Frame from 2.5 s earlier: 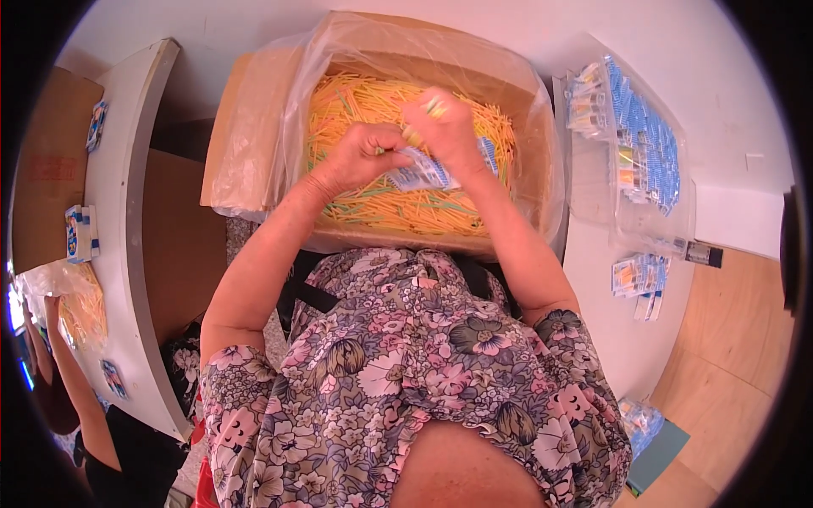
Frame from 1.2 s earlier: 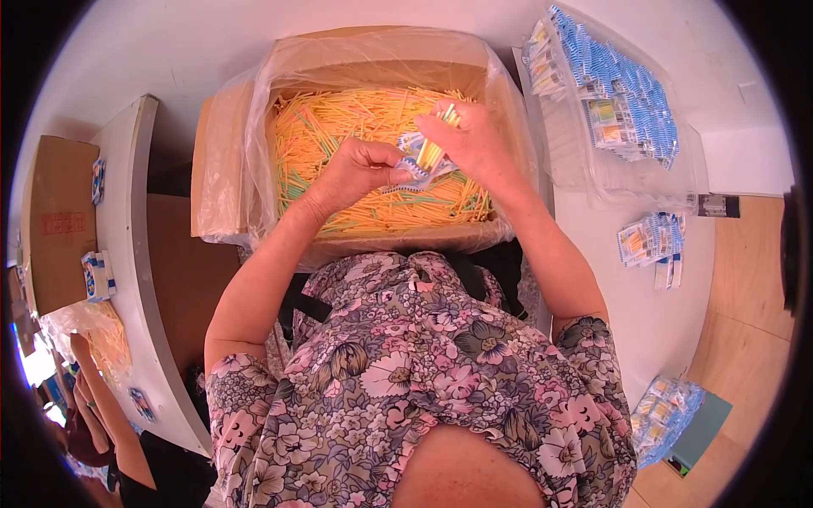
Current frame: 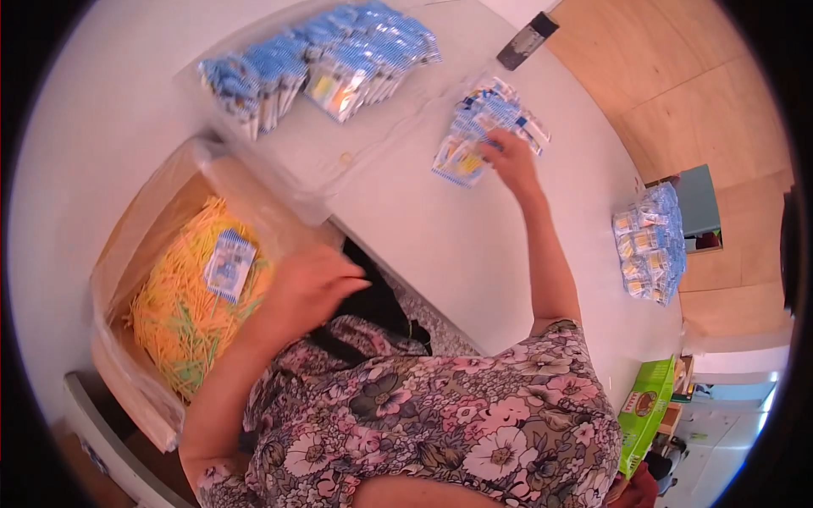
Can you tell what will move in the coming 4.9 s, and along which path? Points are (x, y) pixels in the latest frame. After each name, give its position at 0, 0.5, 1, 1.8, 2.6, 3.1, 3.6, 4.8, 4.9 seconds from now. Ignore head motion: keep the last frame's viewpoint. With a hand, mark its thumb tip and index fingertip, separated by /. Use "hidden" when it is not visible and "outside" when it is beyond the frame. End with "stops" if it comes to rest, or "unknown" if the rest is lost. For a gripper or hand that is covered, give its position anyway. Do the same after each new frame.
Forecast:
stack of filled blue and white packets: (467, 150) (473, 140) (470, 143) (473, 164) (470, 180) (417, 79) (324, 79) (231, 146) (231, 146)
left hand: (354, 279)/(352, 267) (443, 180)/(439, 129) (456, 173)/(444, 122) (457, 197)/(450, 144) (467, 211)/(458, 147) (397, 278)/(406, 217) (216, 301)/(193, 273) (231, 257)/(220, 249) (228, 254)/(221, 249)
right hand: (479, 148)/(483, 144) (501, 112)/(502, 106) (490, 127)/(486, 130) (490, 171)/(492, 144) (468, 207)/(466, 157) (426, 79)/(420, 59) (306, 85)/(327, 59) (270, 191)/(245, 156) (258, 256)/(232, 242)

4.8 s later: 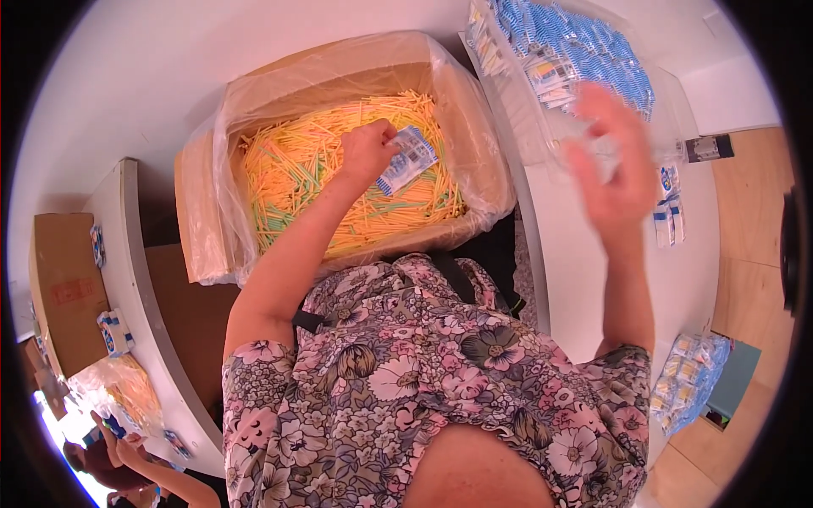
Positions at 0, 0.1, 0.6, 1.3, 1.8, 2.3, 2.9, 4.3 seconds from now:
blue and white plastic packet: (406, 159) (407, 159) (402, 133) (287, 134) (295, 136) (371, 183) (366, 201) (363, 225)
bundle of yellow sticks: hidden hidden hidden hidden hidden (360, 171) (348, 161) (353, 155)
left hand: (396, 152)/(389, 138) (396, 148)/(391, 139) (388, 129)/(394, 125) (280, 143)/(285, 142) (288, 146)/(293, 142) (344, 179)/(346, 173) (350, 195)/(345, 197) (356, 214)/(350, 217)
right hand: (559, 141)/(571, 103) (498, 176)/(495, 150) (406, 116)/(413, 106) (342, 147)/(345, 146) (361, 150)/(364, 150) (372, 179)/(376, 180) (371, 155)/(378, 160) (334, 143)/(346, 147)

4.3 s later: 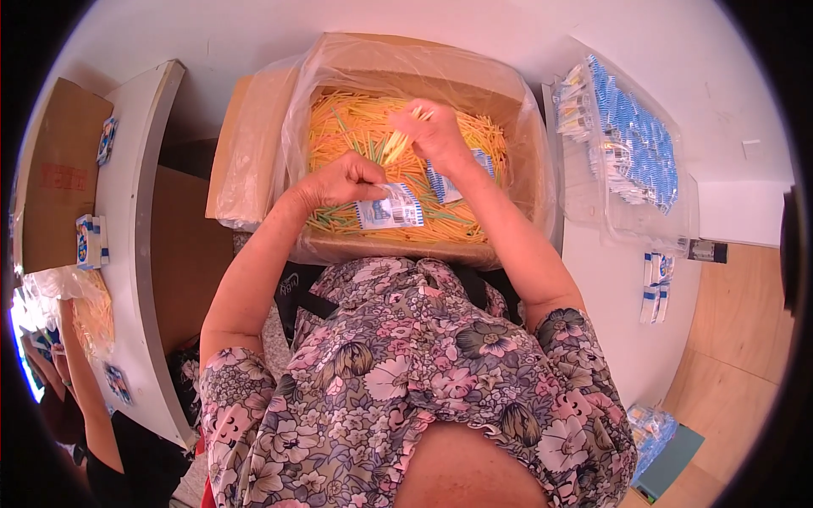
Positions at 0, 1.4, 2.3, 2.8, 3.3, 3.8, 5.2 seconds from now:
blue and white plastic packet: (389, 207) (398, 166) (387, 156) (379, 163) (388, 158) (393, 157) (640, 263)
bundle of yellow sticks: (403, 137) (420, 135) (438, 184) (415, 187) (429, 150) (397, 153) hidden
blue and white plastic packet: (460, 177) (460, 177) (460, 177) (460, 177) (460, 177) (460, 177) (446, 163)
left hand: (385, 194)/(378, 195) (387, 163)/(388, 163) (373, 149)/(382, 150) (372, 151)/(379, 153) (378, 162)/(385, 156) (376, 155)/(382, 155) (427, 151)/(428, 124)
right hand: (390, 119)/(398, 127) (412, 124)/(420, 131) (423, 174)/(429, 174) (400, 177)/(402, 175) (417, 126)/(426, 138) (396, 131)/(405, 128) (657, 272)/(672, 267)

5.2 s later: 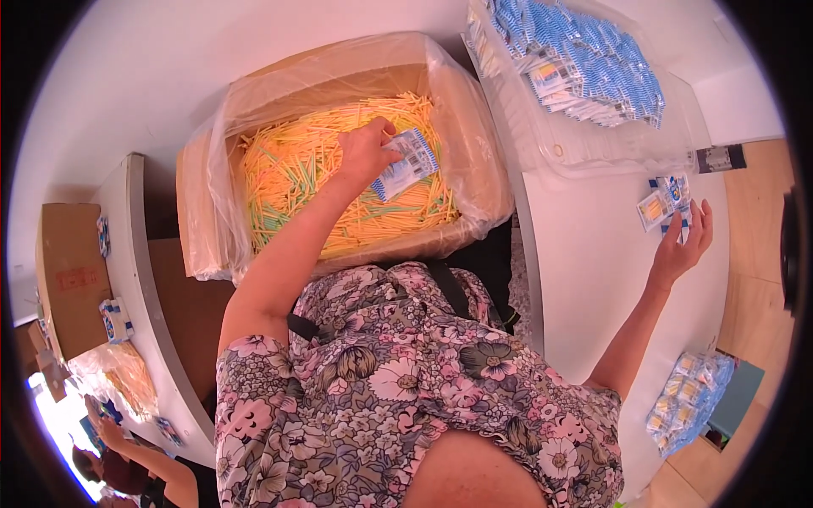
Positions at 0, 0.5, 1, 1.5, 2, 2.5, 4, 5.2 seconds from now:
blue and white plastic packet: (405, 164) (378, 168) (301, 186) (295, 190) (291, 186) (286, 181) (307, 201) (283, 185)
bundle of yellow sticks: hidden hidden hidden hidden (333, 134) (326, 129) hidden (323, 155)
left hand: (397, 157)/(390, 131) (398, 174)/(398, 172) (334, 190)/(332, 194) (334, 187)/(331, 190) unknown
right hand: (679, 211)/(693, 200) (423, 174)/(427, 160) (330, 128)/(334, 128) (333, 131)/(336, 128) (323, 135)/(328, 144) (313, 119)/(311, 128) (311, 150)/(326, 148) (298, 135)/(322, 132)

